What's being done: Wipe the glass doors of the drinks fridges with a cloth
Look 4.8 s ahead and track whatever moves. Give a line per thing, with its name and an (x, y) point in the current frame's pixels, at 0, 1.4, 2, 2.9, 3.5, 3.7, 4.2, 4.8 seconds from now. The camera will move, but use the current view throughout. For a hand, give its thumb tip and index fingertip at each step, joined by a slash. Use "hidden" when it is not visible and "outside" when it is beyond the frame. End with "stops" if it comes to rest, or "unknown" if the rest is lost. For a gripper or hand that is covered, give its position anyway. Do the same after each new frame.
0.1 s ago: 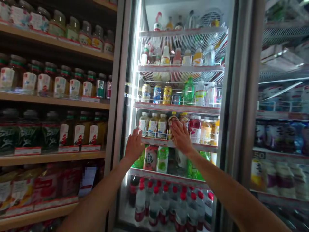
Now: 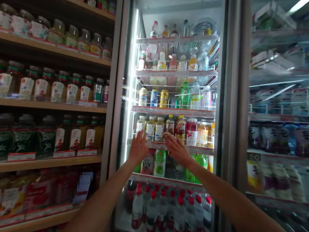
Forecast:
small brownish cleaning cloth: (167, 138) (214, 125) (206, 153) (187, 149) (183, 148) (183, 147) (208, 147) (211, 164)
left hand: (146, 145)/(146, 133) (166, 146)/(164, 133) (168, 151)/(165, 137) (167, 156)/(165, 142) (165, 160)/(165, 146) stops
right hand: (170, 146)/(164, 138) (209, 137)/(209, 125) (205, 158)/(202, 147) (189, 159)/(184, 150) (186, 160)/(180, 152) (187, 159)/(180, 152) (206, 162)/(204, 151) (209, 171)/(208, 161)

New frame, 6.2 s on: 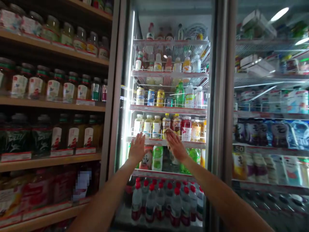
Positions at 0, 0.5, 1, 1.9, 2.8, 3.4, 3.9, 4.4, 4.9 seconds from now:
small brownish cleaning cloth: (168, 135) (150, 143) (189, 125) (181, 139) (180, 152) (186, 152) (185, 150) (172, 141) (156, 146)
left hand: (148, 147)/(145, 136) (143, 147)/(140, 136) (143, 145)/(139, 136) (158, 147)/(156, 137) (163, 160)/(162, 148) (157, 162)/(157, 149) (151, 161)/(150, 150) (150, 162)/(149, 150) (149, 162)/(147, 150)
right hand: (170, 147)/(164, 139) (156, 146)/(149, 141) (182, 133)/(182, 124) (185, 146)/(181, 136) (185, 161)/(180, 151) (185, 160)/(183, 150) (182, 160)/(179, 150) (171, 153)/(168, 144) (163, 153)/(156, 145)

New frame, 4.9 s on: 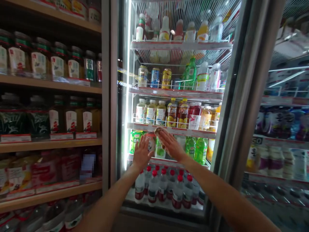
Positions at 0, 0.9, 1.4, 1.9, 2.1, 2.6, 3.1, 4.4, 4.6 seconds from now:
small brownish cleaning cloth: (160, 133) (162, 120) (142, 115) (145, 122) (160, 125) (145, 121) (150, 116) (127, 125) (155, 127)
left hand: (152, 150)/(149, 138) (171, 129)/(168, 120) (155, 126)/(154, 116) (154, 130)/(154, 121) (158, 136)/(161, 129) (148, 131)/(149, 122) (157, 122)/(154, 113) (142, 130)/(138, 121) (157, 135)/(157, 125)
right hand: (166, 141)/(159, 132) (192, 133)/(194, 122) stops

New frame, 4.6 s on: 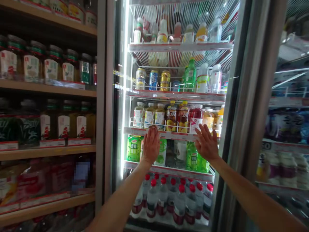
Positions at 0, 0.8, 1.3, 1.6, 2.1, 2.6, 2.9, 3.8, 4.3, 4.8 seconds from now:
small brownish cleaning cloth: (153, 131) (134, 136) (126, 141) (139, 142) (127, 130) (123, 116) (154, 116) (159, 117) (158, 119) (166, 124)
left hand: (155, 140)/(155, 130) (147, 144)/(145, 134) (139, 148)/(137, 139) (144, 150)/(146, 141) (138, 138)/(138, 129) (138, 122)/(136, 112) (153, 125)/(157, 116) (160, 128)/(164, 118) (158, 129)/(161, 119) (165, 130)/(167, 119)

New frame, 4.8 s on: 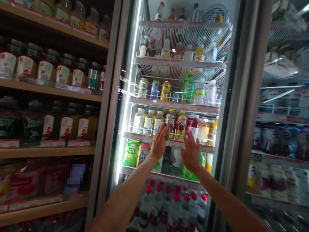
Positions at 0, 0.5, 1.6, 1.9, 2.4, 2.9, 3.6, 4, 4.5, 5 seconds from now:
small brownish cleaning cloth: (165, 131) (156, 130) (183, 136) (219, 143) (200, 144) (195, 155) (197, 157) (183, 163) (188, 166) (183, 159)
left hand: (164, 137)/(166, 127) (149, 141)/(145, 130) (155, 149)/(146, 134) (154, 150)/(146, 136) (155, 156)/(147, 141) (153, 160)/(148, 145) (152, 165)/(148, 148) (151, 168)/(149, 150) (148, 171)/(148, 154) (148, 172)/(148, 155)
right hand: (181, 147)/(183, 135) (150, 141)/(148, 130) (183, 146)/(187, 134) (203, 147)/(215, 138) (188, 154)/(194, 144) (187, 162)/(191, 152) (193, 168)/(195, 157) (186, 173)/(185, 162) (189, 178)/(187, 167) (181, 168)/(179, 157)

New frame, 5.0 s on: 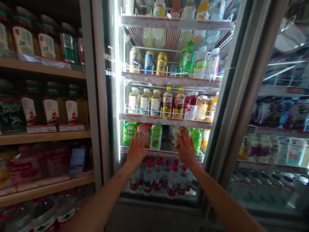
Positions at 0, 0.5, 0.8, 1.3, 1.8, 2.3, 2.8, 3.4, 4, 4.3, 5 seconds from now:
small brownish cleaning cloth: (181, 135) (170, 125) (153, 142) (146, 123) (128, 129) (128, 135) (167, 123) (179, 141) (214, 123) (210, 138) (191, 121)
left hand: (147, 150)/(146, 134) (137, 148)/(136, 135) (128, 150)/(127, 137) (124, 146)/(123, 135) (112, 146)/(109, 132) (107, 148)/(105, 134) (138, 141)/(136, 127) (152, 141)/(150, 126) (153, 141)/(151, 125) unknown
right hand: (178, 144)/(177, 133) (168, 140)/(164, 129) (157, 149)/(150, 141) (146, 131)/(144, 119) (129, 137)/(121, 129) (132, 143)/(124, 135) (167, 136)/(162, 125) (183, 143)/(176, 135) (207, 133)/(213, 122) (206, 142)/(211, 131) (190, 130)/(190, 118)

